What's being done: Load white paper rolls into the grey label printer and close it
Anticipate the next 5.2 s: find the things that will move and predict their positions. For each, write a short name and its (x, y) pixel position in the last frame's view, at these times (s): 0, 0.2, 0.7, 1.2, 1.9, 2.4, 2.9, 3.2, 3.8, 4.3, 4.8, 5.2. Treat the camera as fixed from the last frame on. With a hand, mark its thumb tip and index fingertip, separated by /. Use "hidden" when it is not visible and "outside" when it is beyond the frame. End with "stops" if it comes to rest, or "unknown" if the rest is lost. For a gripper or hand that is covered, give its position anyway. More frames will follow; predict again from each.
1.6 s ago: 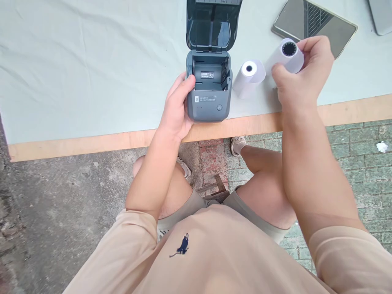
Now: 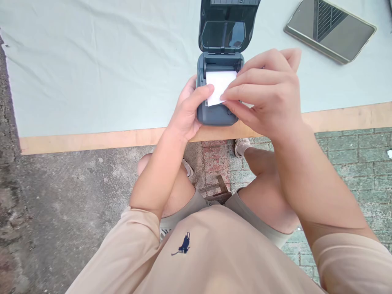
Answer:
grey label printer: (220, 80) (224, 80) (231, 84) (226, 82) (223, 76) (224, 83) (212, 72) (216, 70) (214, 70) (204, 74) (195, 71) (201, 72)
white paper roll with small core: (257, 78) (257, 78) (257, 78) (257, 78) (257, 78) (257, 78) (257, 78) (257, 78) (241, 82) (232, 87) (236, 96) (254, 72)
white paper roll with wide black core: (221, 85) (225, 90) (230, 114) (226, 113) (225, 79) (235, 92) (317, 40) (288, 68) (300, 63) stops
left hand: (213, 82)/(216, 77) (223, 103)/(219, 75) (216, 95)/(220, 69) (196, 73)/(210, 61) (196, 71)/(209, 64) (218, 82)/(226, 64) (193, 65)/(209, 63) (196, 64)/(211, 64) (192, 66)/(208, 66) (181, 71)/(198, 69) (170, 68)/(188, 66) (182, 68)/(194, 67)
right hand: (226, 98)/(225, 103) (243, 93)/(246, 81) (239, 85)/(242, 48) (233, 89)/(248, 53) (274, 16)/(271, 52) (240, 88)/(234, 79) (303, 69)/(316, 46) (289, 82)/(293, 62) (233, 90)/(242, 81) (228, 100)/(222, 82) (234, 108)/(228, 98) (239, 86)/(242, 64)

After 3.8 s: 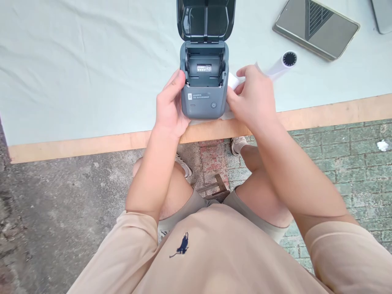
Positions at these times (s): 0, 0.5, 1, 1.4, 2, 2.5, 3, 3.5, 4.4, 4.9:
grey label printer: (205, 71) (194, 75) (185, 73) (191, 73) (203, 76) (207, 79) (210, 83) stops
white paper roll with small core: (233, 82) (224, 87) (228, 96) (243, 73) (251, 68) (232, 72) (215, 77) (218, 81) (215, 81) (216, 85)
left hand: (182, 68)/(198, 67) (172, 73)/(189, 70) (160, 71)/(178, 68) (172, 70)/(184, 69) (187, 76)/(195, 63) (194, 77)/(203, 72) (197, 80)/(204, 74) (202, 80)/(206, 74) (203, 83)/(207, 71) (198, 81)/(206, 74)
right hand: (225, 89)/(233, 80) (220, 100)/(214, 82) (227, 107)/(221, 98) (229, 86)/(232, 64) (239, 69)/(242, 59) (216, 96)/(220, 65) (214, 82)/(210, 64) (217, 85)/(216, 67) (221, 87)/(212, 72) (225, 89)/(213, 84)

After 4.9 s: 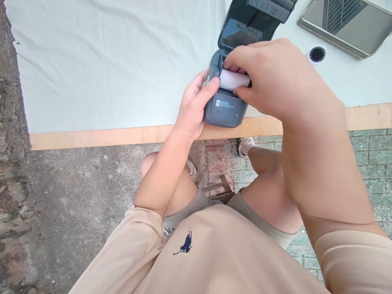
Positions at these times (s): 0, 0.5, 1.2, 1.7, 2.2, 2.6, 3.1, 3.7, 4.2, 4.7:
grey label printer: (229, 80) (227, 76) (239, 78) (239, 87) (234, 86) (240, 82) (245, 89) (246, 89) (240, 88) (232, 88)
white paper roll with small core: (234, 80) (236, 82) (240, 87) (238, 110) (229, 110) (242, 86) (242, 100) (245, 158) (220, 168) (217, 163)
left hand: (217, 75)/(224, 69) (212, 71)/(220, 69) (231, 103)/(230, 67) (213, 78)/(228, 74) (206, 71)/(214, 78) (220, 74)/(237, 81) (243, 96)/(240, 81) (235, 83)/(243, 88) (238, 87)/(237, 86) (227, 84)/(228, 82)

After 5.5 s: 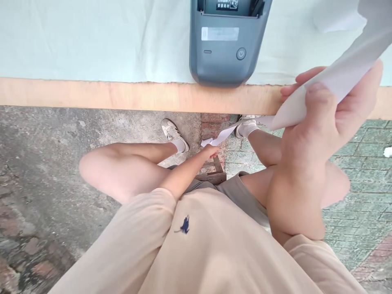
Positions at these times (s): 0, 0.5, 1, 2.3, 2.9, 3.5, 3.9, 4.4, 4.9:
white paper roll with small core: (207, 144) (208, 136) (209, 132) (236, 158) (247, 143) (256, 121) (244, 123) (244, 134) (278, 129)

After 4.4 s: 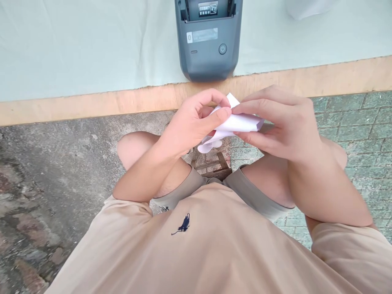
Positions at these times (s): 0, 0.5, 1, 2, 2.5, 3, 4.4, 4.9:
white paper roll with small core: (236, 120) (263, 108) (244, 114) (236, 118) (247, 116) (243, 109) (235, 141) (242, 126)
left hand: (232, 111)/(228, 113) (235, 127)/(228, 102) (248, 136)/(252, 91) (240, 114)/(234, 112) (238, 131)/(240, 118) (232, 121)/(235, 97) (219, 171)/(263, 115) (232, 155)/(254, 105)
right hand: (239, 128)/(230, 115) (252, 124)/(250, 110) (243, 116)/(235, 107) (240, 123)/(236, 110) (244, 131)/(247, 110) (262, 128)/(262, 79) (240, 146)/(224, 128) (228, 136)/(255, 105)

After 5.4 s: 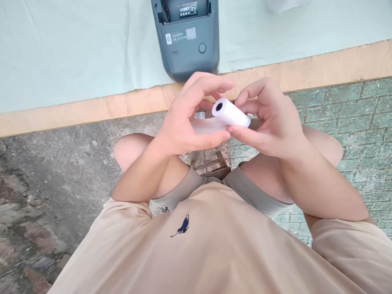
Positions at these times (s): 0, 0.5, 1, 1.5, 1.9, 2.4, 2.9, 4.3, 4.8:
white paper roll with small core: (232, 114) (224, 110) (227, 108) (227, 99) (230, 96) (227, 93) (227, 89) (230, 97) (228, 98)
left hand: (224, 148)/(235, 94) (229, 122)/(227, 100) (227, 113)/(225, 100) (223, 118)/(225, 75) (221, 121)/(226, 68) (216, 119)/(222, 61) (218, 113)/(226, 54) (226, 110)/(223, 95) (231, 110)/(224, 85)
right hand: (229, 135)/(232, 106) (228, 113)/(225, 114) (227, 117)/(233, 105) (247, 92)/(225, 91) (233, 106)/(222, 82) (235, 107)/(231, 88) (246, 93)/(234, 67) (231, 111)/(237, 92) (232, 103)/(234, 103)

